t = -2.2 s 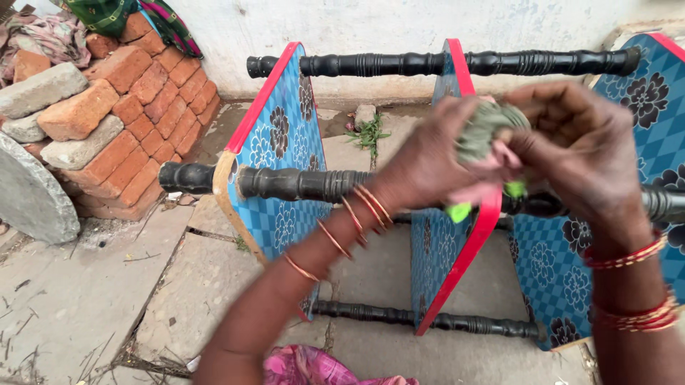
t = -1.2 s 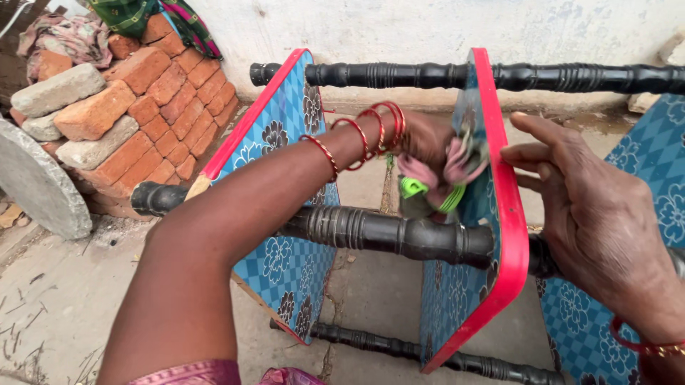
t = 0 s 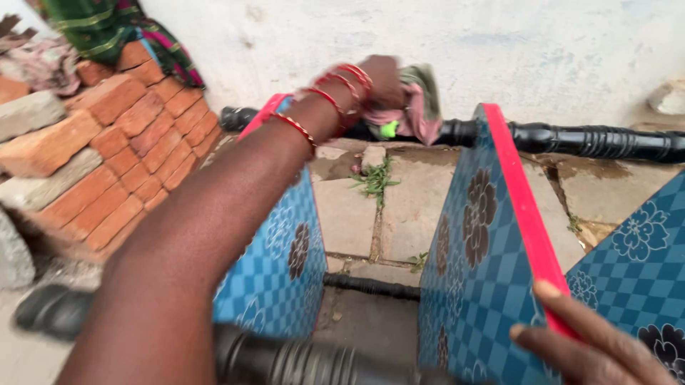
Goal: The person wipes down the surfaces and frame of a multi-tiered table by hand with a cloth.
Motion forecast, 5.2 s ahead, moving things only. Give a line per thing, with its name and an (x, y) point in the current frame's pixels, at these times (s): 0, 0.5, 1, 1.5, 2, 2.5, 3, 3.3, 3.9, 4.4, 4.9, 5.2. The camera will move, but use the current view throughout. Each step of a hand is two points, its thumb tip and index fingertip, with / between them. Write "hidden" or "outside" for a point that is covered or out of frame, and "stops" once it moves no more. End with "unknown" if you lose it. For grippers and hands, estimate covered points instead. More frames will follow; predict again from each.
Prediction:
green and pink cleaning cloth: (415, 105) (446, 144) (400, 137) (325, 130) (450, 139) (322, 127) (420, 122) (404, 124) (388, 132) (327, 107) (422, 163) (379, 145)
left hand: (415, 105)/(397, 89) (482, 139)/(460, 140) (390, 152)/(407, 103) (317, 136)/(318, 127) (454, 164)/(468, 99) (315, 138)/(325, 108) (429, 136)/(431, 108) (413, 118)/(402, 118) (392, 146)/(398, 106) (339, 96)/(317, 88) (433, 174)/(450, 123) (373, 151)/(382, 119)
right hand: (534, 363)/(537, 344) (539, 318)/(543, 270) (424, 135)/(419, 87) (452, 145)/(456, 143) (464, 120)/(465, 87) (468, 131)/(451, 116) (467, 131)/(458, 105) (468, 135)/(447, 109) (462, 128)/(449, 112) (471, 129)/(453, 110) (467, 118)/(459, 80) (479, 122)/(458, 86)

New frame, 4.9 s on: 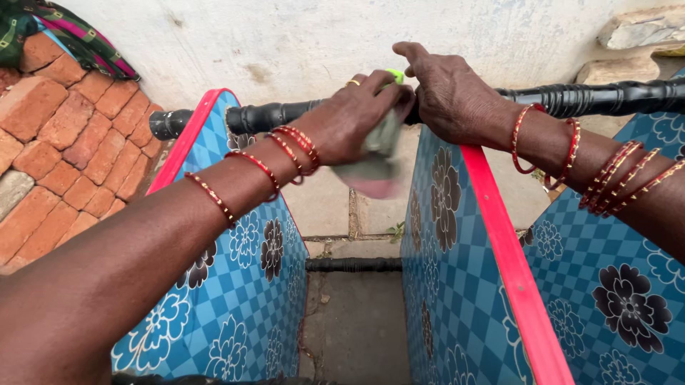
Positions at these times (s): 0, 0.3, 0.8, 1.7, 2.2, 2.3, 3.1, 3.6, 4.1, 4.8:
green and pink cleaning cloth: (377, 144) (328, 131) (356, 102) (391, 131) (328, 118) (341, 128) (366, 131) (337, 131) (243, 90) (196, 82)
left hand: (391, 154)/(400, 96) (322, 139)/(327, 101) (349, 90)/(342, 78) (386, 114)/(393, 75) (316, 100)/(295, 101) (344, 122)/(330, 92) (354, 140)/(368, 122) (327, 141)/(323, 99) (229, 89)/(221, 72) (188, 64)/(218, 73)
right hand: (416, 88)/(401, 44) (430, 89)/(402, 52) (420, 75)/(403, 47) (412, 105)/(396, 53) (416, 109)/(391, 65) (415, 107)/(392, 66) (423, 96)/(405, 32) (416, 108)/(395, 98) (401, 103)/(387, 92) (208, 91)/(180, 47)

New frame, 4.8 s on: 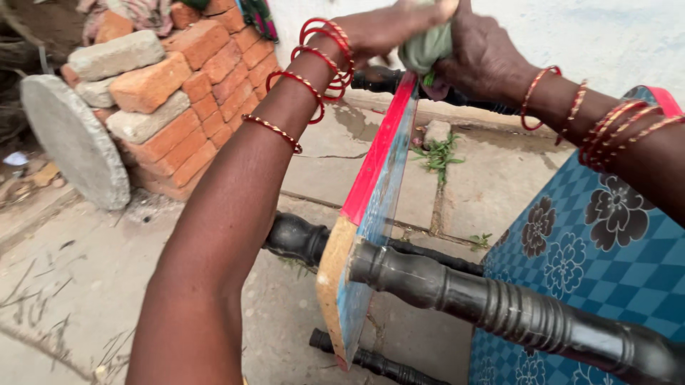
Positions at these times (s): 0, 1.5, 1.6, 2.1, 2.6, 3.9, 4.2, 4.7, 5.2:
green and pink cleaning cloth: (426, 45) (416, 161) (414, 173) (414, 169) (389, 158) (389, 103) (370, 188) (376, 187) (366, 125)
left hand: (443, 27)/(437, 41) (392, 130)/(381, 128) (394, 122)/(388, 118) (386, 107)/(383, 102) (395, 39)/(388, 61) (332, 105)/(296, 54) (284, 112)/(280, 60) (306, 112)/(310, 90) (309, 118)/(310, 77)
right hand: (433, 55)/(432, 11) (404, 175)/(408, 162) (400, 197)/(413, 180) (398, 194)/(410, 185) (397, 201)/(390, 157) (389, 111)/(373, 91) (388, 208)/(343, 188) (398, 188)/(366, 158) (378, 106)/(342, 82)

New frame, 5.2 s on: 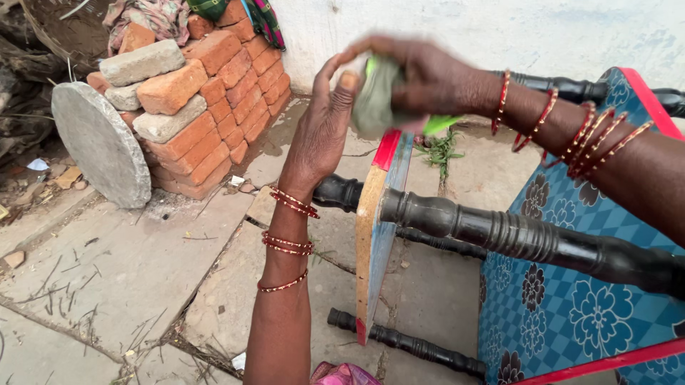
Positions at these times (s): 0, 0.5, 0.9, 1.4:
green and pink cleaning cloth: (383, 98) (400, 106) (420, 117) (411, 177)
left hand: (343, 85)/(336, 60) (377, 104)/(366, 81) (381, 107)/(369, 85) (383, 105)/(371, 90)
right hand: (393, 83)/(364, 62) (403, 115)/(400, 91) (420, 134)/(410, 121) (400, 145)/(382, 180)

